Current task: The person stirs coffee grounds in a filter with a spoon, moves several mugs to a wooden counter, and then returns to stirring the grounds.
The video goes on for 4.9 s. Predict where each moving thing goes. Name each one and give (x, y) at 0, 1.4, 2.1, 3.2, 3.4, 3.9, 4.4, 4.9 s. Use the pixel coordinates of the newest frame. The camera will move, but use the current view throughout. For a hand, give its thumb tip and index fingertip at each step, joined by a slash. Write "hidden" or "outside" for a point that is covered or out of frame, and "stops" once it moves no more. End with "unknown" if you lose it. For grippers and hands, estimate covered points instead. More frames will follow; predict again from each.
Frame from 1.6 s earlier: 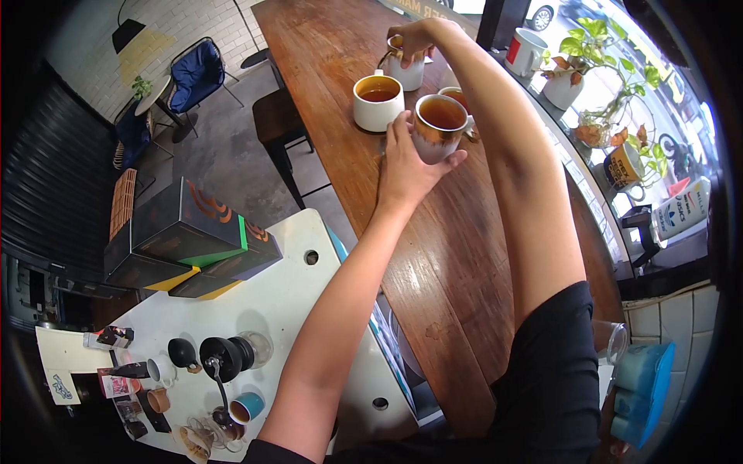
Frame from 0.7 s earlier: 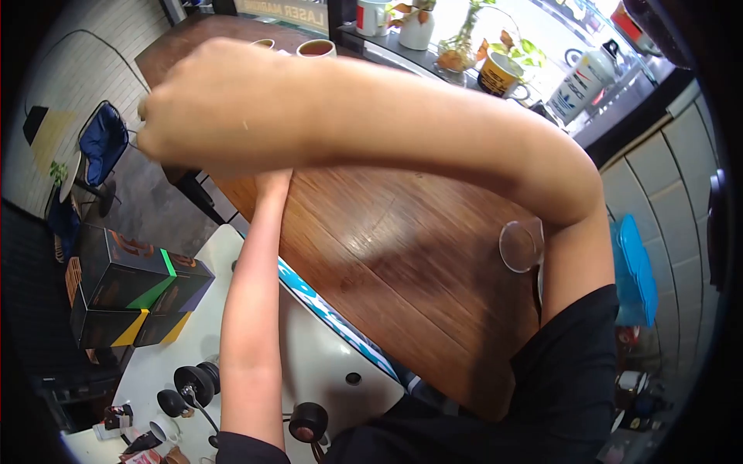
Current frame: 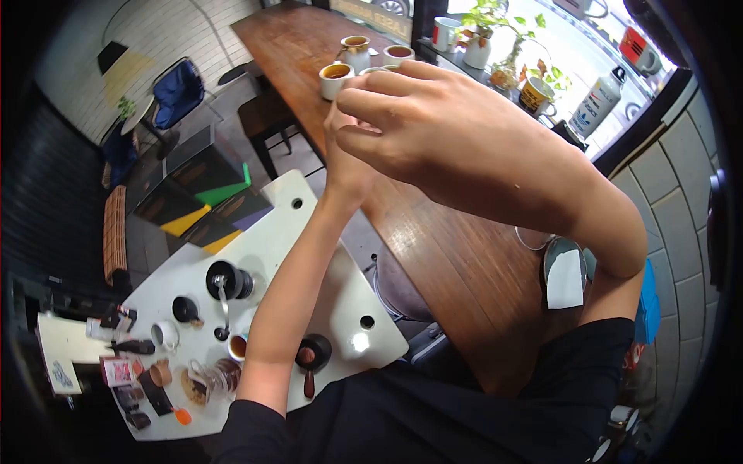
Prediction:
teal mug: (239, 346) (239, 346) (238, 347) (245, 374) (241, 373) (241, 217) (299, 60) (306, 55)
left hand: (395, 111)/(382, 82) (197, 420)/(172, 406) (195, 404)/(177, 380) (168, 384)/(174, 369) (168, 376)/(175, 363) (172, 379)/(177, 366) (200, 420)/(202, 416) (224, 416)/(224, 414)
right hand: (385, 150)/(369, 144) (206, 395)/(211, 391) (241, 370)/(219, 340) (240, 393)/(221, 365) (236, 396)/(218, 362) (238, 239)/(208, 192) (294, 67)/(292, 41) (299, 58)/(299, 41)

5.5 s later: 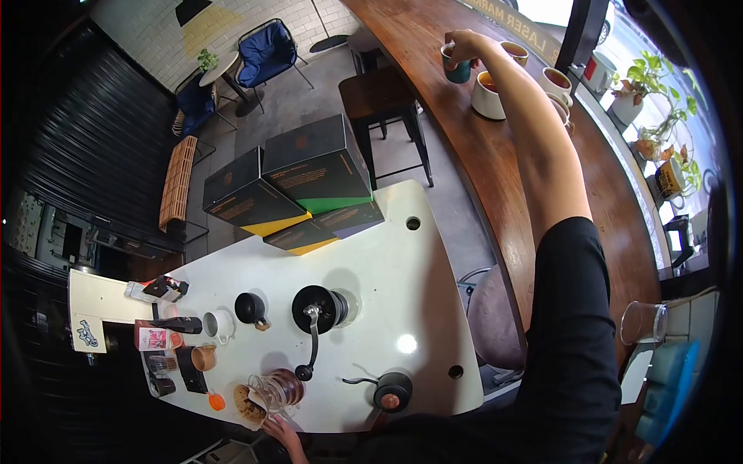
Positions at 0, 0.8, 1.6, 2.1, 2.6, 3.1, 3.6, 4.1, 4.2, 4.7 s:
metal spoon: (266, 409) (266, 409) (266, 409) (266, 409) (266, 409) (266, 409) (262, 415) (250, 415) (249, 413) (245, 411)
left hand: (276, 414)/(263, 413) (276, 416)/(264, 413) (278, 413)/(266, 412) (260, 417)/(257, 410) (223, 441)/(211, 399) (259, 438)/(229, 393) (275, 414)/(254, 383) (289, 405)/(273, 383) stops
right hand: (450, 67)/(448, 48) (448, 66)/(450, 39) (393, 134)/(408, 126) (408, 458)/(362, 443) outside (268, 438)/(265, 417) (262, 431)/(260, 422) (250, 431)/(243, 424) stops

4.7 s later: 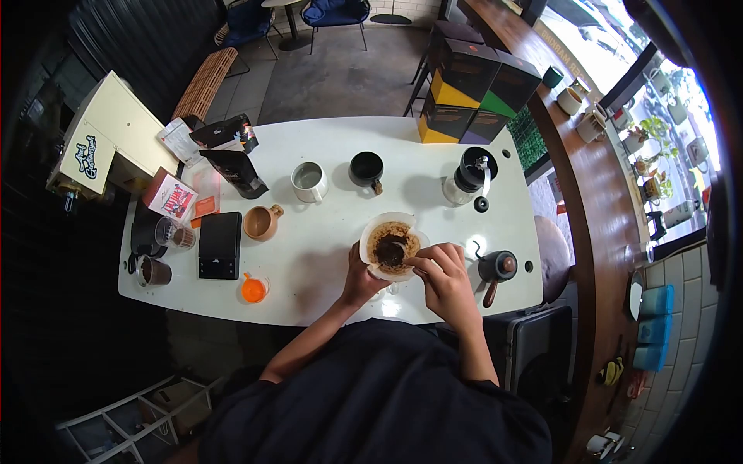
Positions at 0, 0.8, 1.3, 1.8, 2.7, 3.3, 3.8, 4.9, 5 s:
right hand: (419, 273)/(409, 261) (413, 266)/(406, 260) (415, 269)/(409, 262) (415, 261)/(405, 252) (407, 268)/(401, 261) (406, 264)/(402, 260) (412, 261)/(410, 257) (409, 267)/(406, 262) (409, 270)/(406, 264)

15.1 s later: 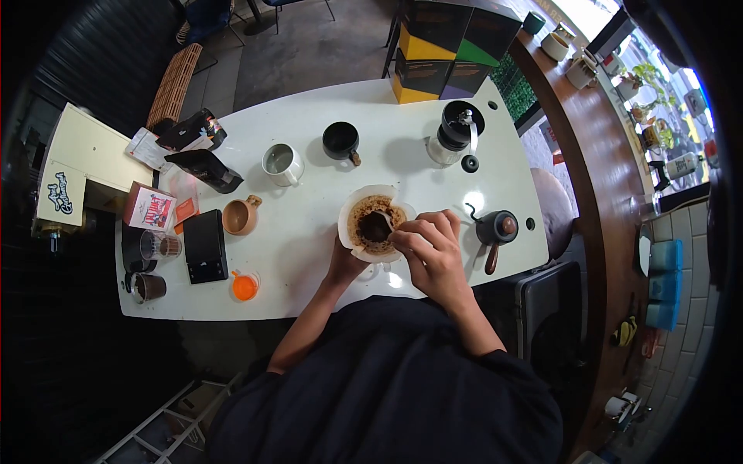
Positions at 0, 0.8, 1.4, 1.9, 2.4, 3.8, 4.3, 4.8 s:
metal spoon: (387, 220) (401, 228) (406, 236) (409, 232) (403, 231) (390, 238) stops
left hand: (387, 247)/(376, 219) (389, 250)/(377, 216) (391, 253)/(379, 215) (397, 255)/(387, 221) (396, 254)/(385, 222) (396, 249)/(390, 228) unknown
right hand: (400, 247)/(395, 239) (408, 251)/(406, 240) (413, 260)/(409, 246) (416, 254)/(412, 245) (412, 252)/(409, 245) (404, 257)/(398, 250) (403, 246)/(400, 243) (403, 245)/(399, 241)

